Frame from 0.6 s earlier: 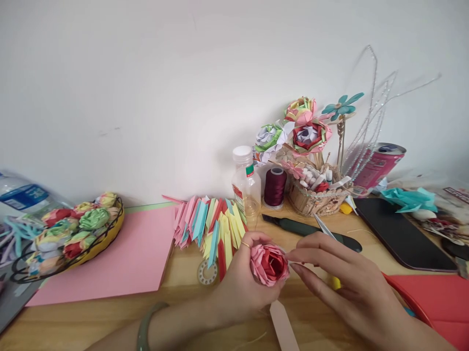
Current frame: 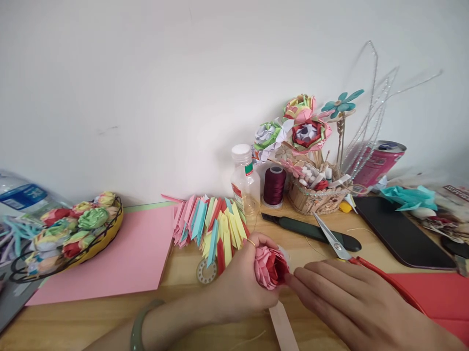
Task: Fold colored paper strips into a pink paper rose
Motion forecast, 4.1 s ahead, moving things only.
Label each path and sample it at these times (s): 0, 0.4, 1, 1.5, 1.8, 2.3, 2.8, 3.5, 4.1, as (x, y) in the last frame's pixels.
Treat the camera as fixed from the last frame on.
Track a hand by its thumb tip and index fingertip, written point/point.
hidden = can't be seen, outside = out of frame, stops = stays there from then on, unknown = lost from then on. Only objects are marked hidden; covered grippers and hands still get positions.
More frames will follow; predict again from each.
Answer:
pink paper rose: (270, 267) (269, 267) (271, 276) (272, 279) (269, 277) (272, 257) (281, 254) (281, 254) (279, 260)
left hand: (286, 297)/(277, 251) (275, 288)/(272, 251) (277, 283)/(279, 256) (276, 283)/(278, 258) (278, 280)/(276, 255) (291, 279)/(266, 238) (289, 277)/(276, 224) (281, 282)/(262, 217) (295, 293)/(278, 235)
right hand: (319, 301)/(281, 294) (306, 298)/(281, 288) (296, 278)/(284, 279) (294, 282)/(292, 298) (286, 280)/(286, 297) (289, 275)/(277, 227) (285, 277)/(275, 232) (281, 273)/(288, 246) (292, 272)/(281, 240)

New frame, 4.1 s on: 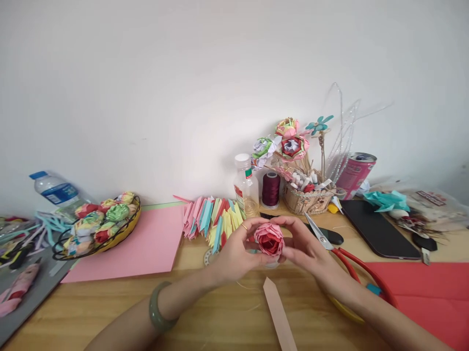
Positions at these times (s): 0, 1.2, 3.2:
pink paper rose: (269, 240) (220, 257) (77, 212)
white plastic spool: (270, 261) (265, 253) hidden
left hand: (280, 262)/(270, 223) (215, 251)/(218, 241) (76, 224)/(70, 210)
right hand: (277, 245)/(272, 226) (267, 245)/(265, 248) unknown

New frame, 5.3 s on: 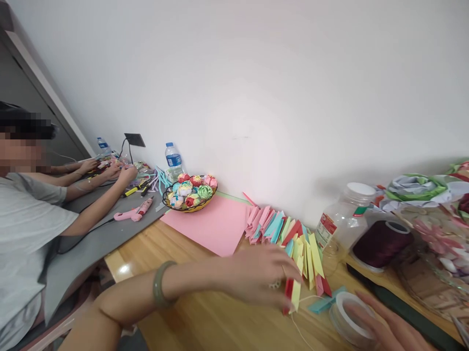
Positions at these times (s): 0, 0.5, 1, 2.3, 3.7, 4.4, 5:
peach paper strip: hidden hidden outside (365, 342) (344, 329) (353, 317) outside
left hand: (289, 296)/(300, 283) outside/(348, 348) outside (369, 341)/outside (331, 282)/(371, 316) (374, 340)/outside outside

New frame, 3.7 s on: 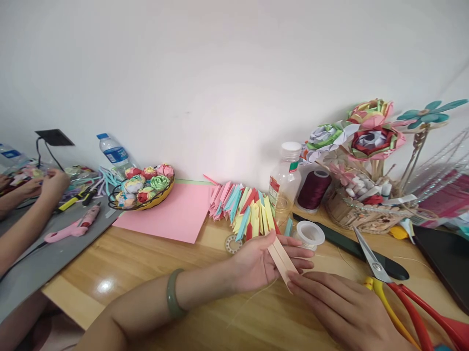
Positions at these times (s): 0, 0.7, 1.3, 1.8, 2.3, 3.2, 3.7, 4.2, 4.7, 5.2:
peach paper strip: (283, 261) (290, 250) (305, 270) (304, 259) (307, 261) (316, 265) (309, 272) (320, 262) (302, 257) (246, 198)
left hand: (275, 229)/(300, 244) (301, 261)/(310, 274) (307, 273)/(304, 293) (296, 258)/(304, 272) (296, 257)/(302, 254) (305, 278)/(305, 278) (312, 272)/(306, 300) (301, 277)/(296, 294) (302, 257)/(302, 278) (247, 191)/(255, 193)
right hand: (324, 307)/(288, 289) (320, 303)/(287, 283) (307, 261)/(302, 251) (309, 251)/(305, 253) (316, 252)/(309, 252) (323, 251)/(322, 261) (304, 266)/(305, 274) (332, 249)/(334, 252) (309, 255)/(303, 245) (278, 227)/(273, 227)

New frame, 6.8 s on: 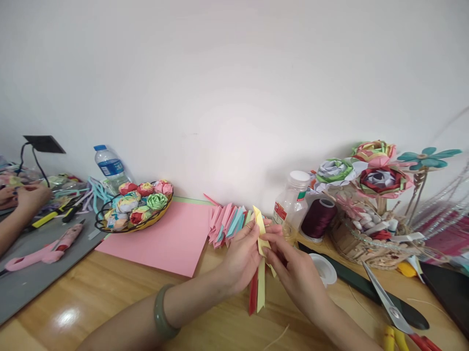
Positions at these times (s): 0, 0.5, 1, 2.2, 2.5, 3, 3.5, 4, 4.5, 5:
peach paper strip: (256, 226) (256, 227) (257, 229) (262, 239) (258, 238) (253, 235) (248, 233) (232, 215) (253, 236) (265, 243)
yellow folded paper strip: (261, 231) (262, 235) (262, 233) (266, 239) (265, 239) (274, 249) (325, 255) hidden hidden hidden
blue folded paper strip: (300, 277) (300, 277) (300, 277) (300, 277) (300, 277) (300, 277) (300, 277) (300, 280) (294, 254) (270, 248)
left hand: (261, 223)/(270, 222) (264, 225)/(274, 224) (263, 223)/(271, 224) (272, 235)/(282, 237) (275, 234)/(283, 238) (279, 238)/(286, 243) (254, 221)/(260, 221) (237, 203)/(243, 200) (260, 224)/(269, 227) (275, 235)/(287, 240)
right hand: (267, 250)/(260, 241) (268, 251)/(260, 243) (269, 247)/(264, 235) (265, 250)/(263, 263) (264, 252)/(268, 268) (277, 243)/(272, 252) (327, 242)/(331, 255) (304, 263)/(293, 268) (298, 246)/(288, 251) (279, 251)/(269, 251)

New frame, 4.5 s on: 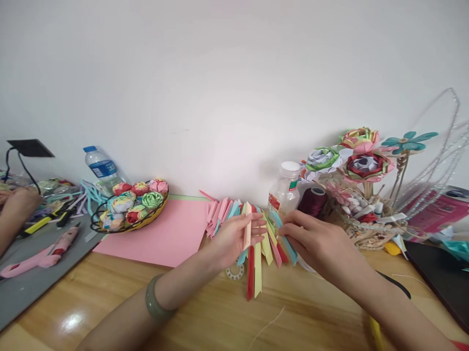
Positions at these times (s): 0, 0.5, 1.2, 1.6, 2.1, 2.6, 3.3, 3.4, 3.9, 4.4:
peach paper strip: (248, 226) (259, 231) (263, 238) (265, 243) (271, 227) (264, 236) (289, 218) (289, 218) (278, 232) (274, 238)
blue folded paper strip: (285, 239) (262, 234) (258, 237) (259, 232) (258, 244) (276, 289) (300, 334) (298, 332) (271, 254) (272, 260)
left hand: (253, 214)/(263, 217) (268, 223)/(279, 227) (268, 222)/(281, 228) (272, 234)/(271, 227) (259, 218)/(271, 226) (257, 217)/(276, 219) (288, 308)/(292, 311) (284, 304)/(287, 306) (272, 250)/(267, 251) (272, 247)/(265, 251)
right hand: (290, 233)/(282, 238) (272, 238)/(263, 239) (268, 237)/(268, 237) (268, 240)/(274, 258) (272, 229)/(274, 248) (265, 234)/(276, 255) (291, 216)/(305, 240) (291, 217)/(305, 240) (282, 230)/(292, 251) (277, 237)/(288, 256)

